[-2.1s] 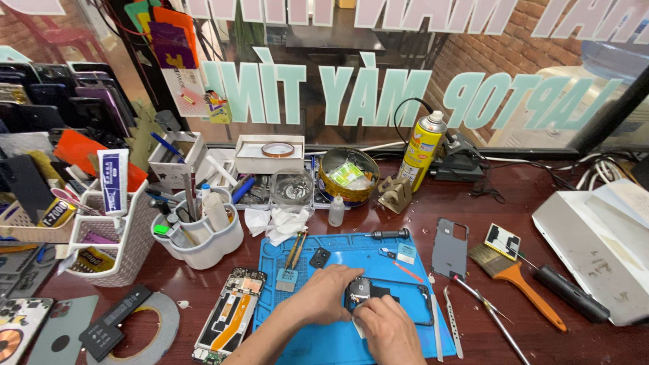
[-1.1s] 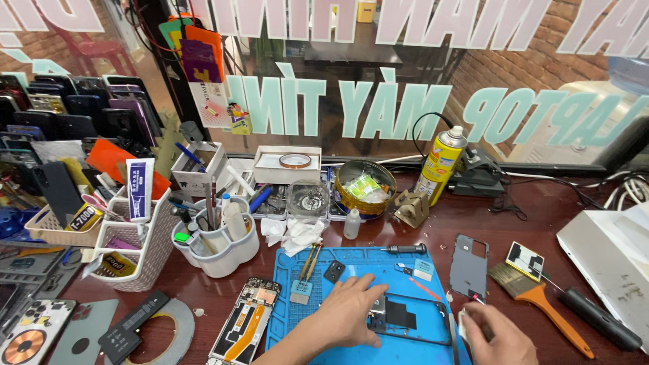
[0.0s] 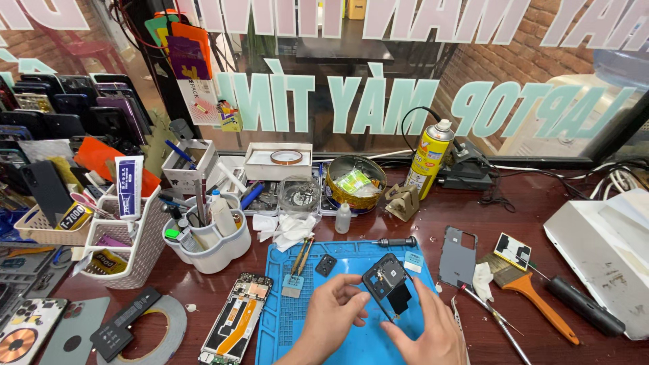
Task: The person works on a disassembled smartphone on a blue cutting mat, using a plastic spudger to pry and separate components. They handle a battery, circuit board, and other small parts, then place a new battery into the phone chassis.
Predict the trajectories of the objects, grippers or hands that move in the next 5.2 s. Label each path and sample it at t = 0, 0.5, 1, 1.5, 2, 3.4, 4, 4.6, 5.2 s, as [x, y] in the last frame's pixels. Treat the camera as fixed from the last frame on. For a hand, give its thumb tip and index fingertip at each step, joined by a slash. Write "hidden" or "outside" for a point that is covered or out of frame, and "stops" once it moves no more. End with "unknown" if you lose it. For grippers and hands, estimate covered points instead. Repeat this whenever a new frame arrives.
black phone midframe: [393, 294] [387, 315] [386, 313] [392, 312] [381, 328] [387, 322] [391, 323] [394, 323] [391, 315]
flat metal pry tool: [442, 323] [442, 323] [442, 323] [442, 323] [442, 323] [448, 301] [412, 303] [421, 285] [396, 311]
left hand: [368, 297]/[365, 282] [365, 284]/[370, 277] [367, 282]/[373, 271] [372, 299]/[379, 285] [369, 303]/[376, 291] [379, 349]/[387, 284] [380, 352]/[383, 283] [402, 319]/[404, 310] [388, 325]/[390, 308]
right hand: [385, 327]/[418, 276] [406, 324]/[413, 308] [406, 328]/[412, 311] [408, 324]/[420, 311] [447, 328]/[451, 326] [452, 313]/[448, 302] [417, 314]/[409, 302] [439, 284]/[429, 279] [405, 325]/[401, 307]

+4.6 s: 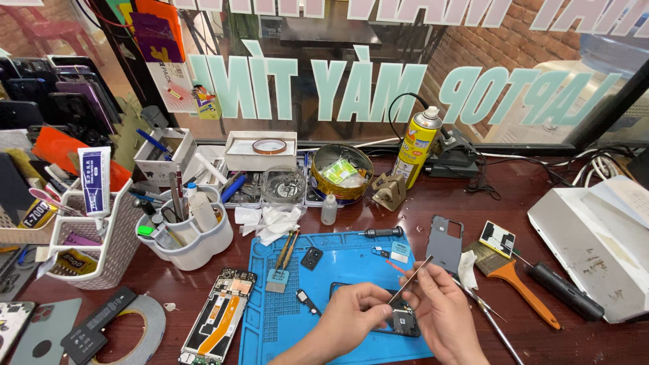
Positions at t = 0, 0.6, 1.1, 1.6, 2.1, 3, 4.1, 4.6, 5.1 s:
flat metal pry tool: [409, 281] [385, 303] [398, 293] [395, 293] [366, 288] [410, 296] [389, 291] [410, 294] [406, 295]
left hand: [389, 310]/[391, 300] [376, 316]/[377, 299] [380, 347]/[370, 310] [366, 332]/[338, 292] [365, 335]/[340, 300] [361, 342]/[337, 301] [364, 337]/[337, 303] stops
right hand: [426, 273]/[416, 269] [393, 314]/[389, 296] [405, 299]/[398, 288] [404, 300]/[394, 290] [374, 292]/[367, 286] [416, 304]/[409, 297] [396, 298]/[388, 291] [417, 301]/[408, 294] [414, 301]/[408, 293]

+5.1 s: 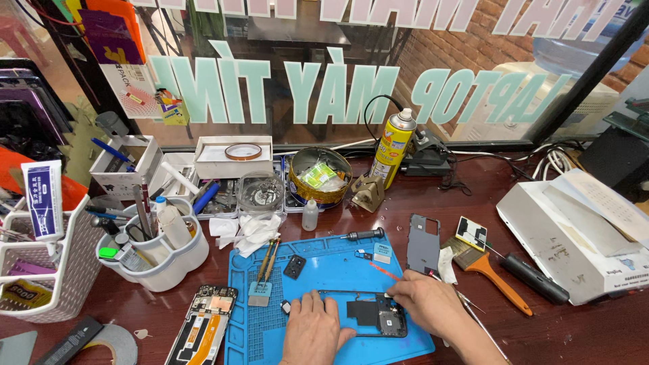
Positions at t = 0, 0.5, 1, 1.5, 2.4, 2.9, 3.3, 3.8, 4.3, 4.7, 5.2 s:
black phone midframe: [360, 313] [360, 313] [361, 314] [366, 306] [343, 295] [344, 296] [404, 230] [409, 238] [420, 244] stops
flat metal pry tool: [390, 295] [428, 273] [430, 296] [440, 299] [460, 307] stops
opened phone chassis with orange flex cable: [203, 328] [203, 328] [203, 328] [203, 328] [211, 308] [211, 317] [309, 319] [363, 308] [364, 308] [366, 308] [355, 312]
left hand: [352, 339]/[322, 306] [352, 338]/[324, 299] [360, 341]/[347, 298] [365, 339]/[361, 286] [248, 329]/[218, 307] [220, 341]/[185, 293] [308, 350]/[296, 289] [360, 333]/[352, 286] [359, 331]/[356, 283] [358, 333]/[355, 282] [343, 344]/[332, 283]
right hand: [399, 300]/[392, 292] [431, 282]/[429, 269] [431, 291]/[434, 276] [434, 299]/[430, 284] [368, 313]/[359, 258] [366, 314]/[340, 266] [405, 255]/[422, 220] [408, 255]/[425, 231] [390, 270]/[386, 260] [391, 272]/[385, 261] [385, 278]/[385, 262]

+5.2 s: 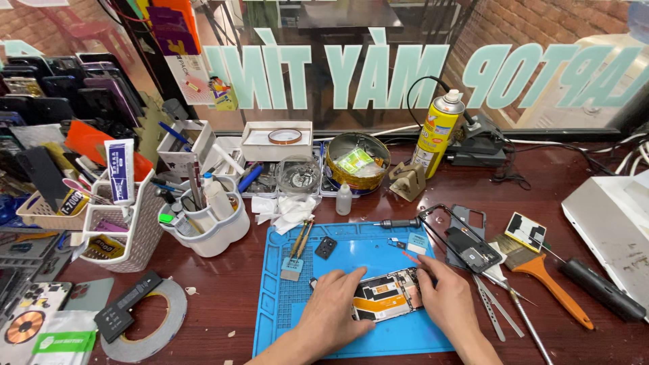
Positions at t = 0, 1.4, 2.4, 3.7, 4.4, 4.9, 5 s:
white replacement battery with yellow edges: hidden [83, 359] [358, 250] [371, 259] [378, 254] [381, 244] [380, 246]
clear battery bag with green stripe: hidden [83, 353] [347, 243] [369, 261] [382, 254] [387, 245] [386, 245]
left hand: [370, 328]/[362, 268] [117, 353]/outside [330, 239]/[335, 236] [347, 257]/[351, 249] [342, 257]/[359, 248] [343, 256]/[350, 250] [343, 253]/[348, 249]
right hand: [418, 270]/[420, 254] [281, 304]/[274, 293] [377, 273]/[375, 273] [404, 257]/[399, 256] [411, 250]/[406, 247] [417, 247]/[413, 243] [414, 249]/[413, 245]

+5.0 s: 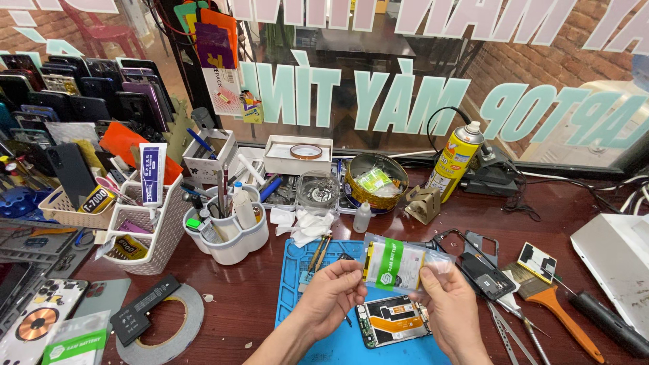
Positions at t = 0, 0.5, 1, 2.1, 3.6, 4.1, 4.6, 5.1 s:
white replacement battery with yellow edges: [393, 266] [389, 262] [311, 247] [381, 264] [370, 285] [364, 288] [365, 292] [375, 283]
clear battery bag with green stripe: [405, 266] [402, 263] [396, 255] [244, 288] stops
left hand: [358, 271]/[362, 267] [358, 280]/[363, 262] [282, 248]/[292, 248] [372, 267]/[378, 263] [371, 278]/[375, 262] [368, 278]/[376, 269] [369, 283]/[373, 271] [376, 280]/[378, 262]
right hand: [427, 271]/[425, 268] [421, 270]/[418, 266] [419, 260]/[417, 260] [396, 264]/[390, 258] [388, 275]/[386, 255] [386, 278]/[384, 265] [391, 274]/[392, 272] [387, 272]/[390, 269]

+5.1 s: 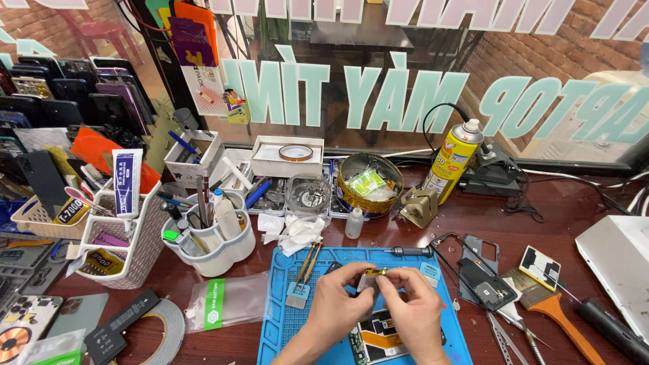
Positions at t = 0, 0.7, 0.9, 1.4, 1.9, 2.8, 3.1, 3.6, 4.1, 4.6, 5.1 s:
white replacement battery with yellow edges: [369, 292] [365, 309] [362, 312] [364, 305] [357, 297] [364, 297] [362, 287] stops
left hand: [369, 289]/[372, 269] [372, 283]/[372, 274] [370, 278]/[371, 279] [354, 265]/[364, 269] [347, 264]/[352, 259] [355, 271]/[357, 266] [353, 268]/[358, 266] [358, 277]/[361, 265] [362, 278]/[362, 261] stops
right hand: [382, 280]/[385, 276] [378, 284]/[382, 282] [375, 287]/[379, 286] [407, 269]/[407, 278] [399, 275]/[401, 269] [404, 274]/[404, 262] [405, 263]/[405, 257] [404, 249]/[403, 238] [394, 258]/[401, 262] [398, 259]/[391, 246] [385, 270]/[382, 267]

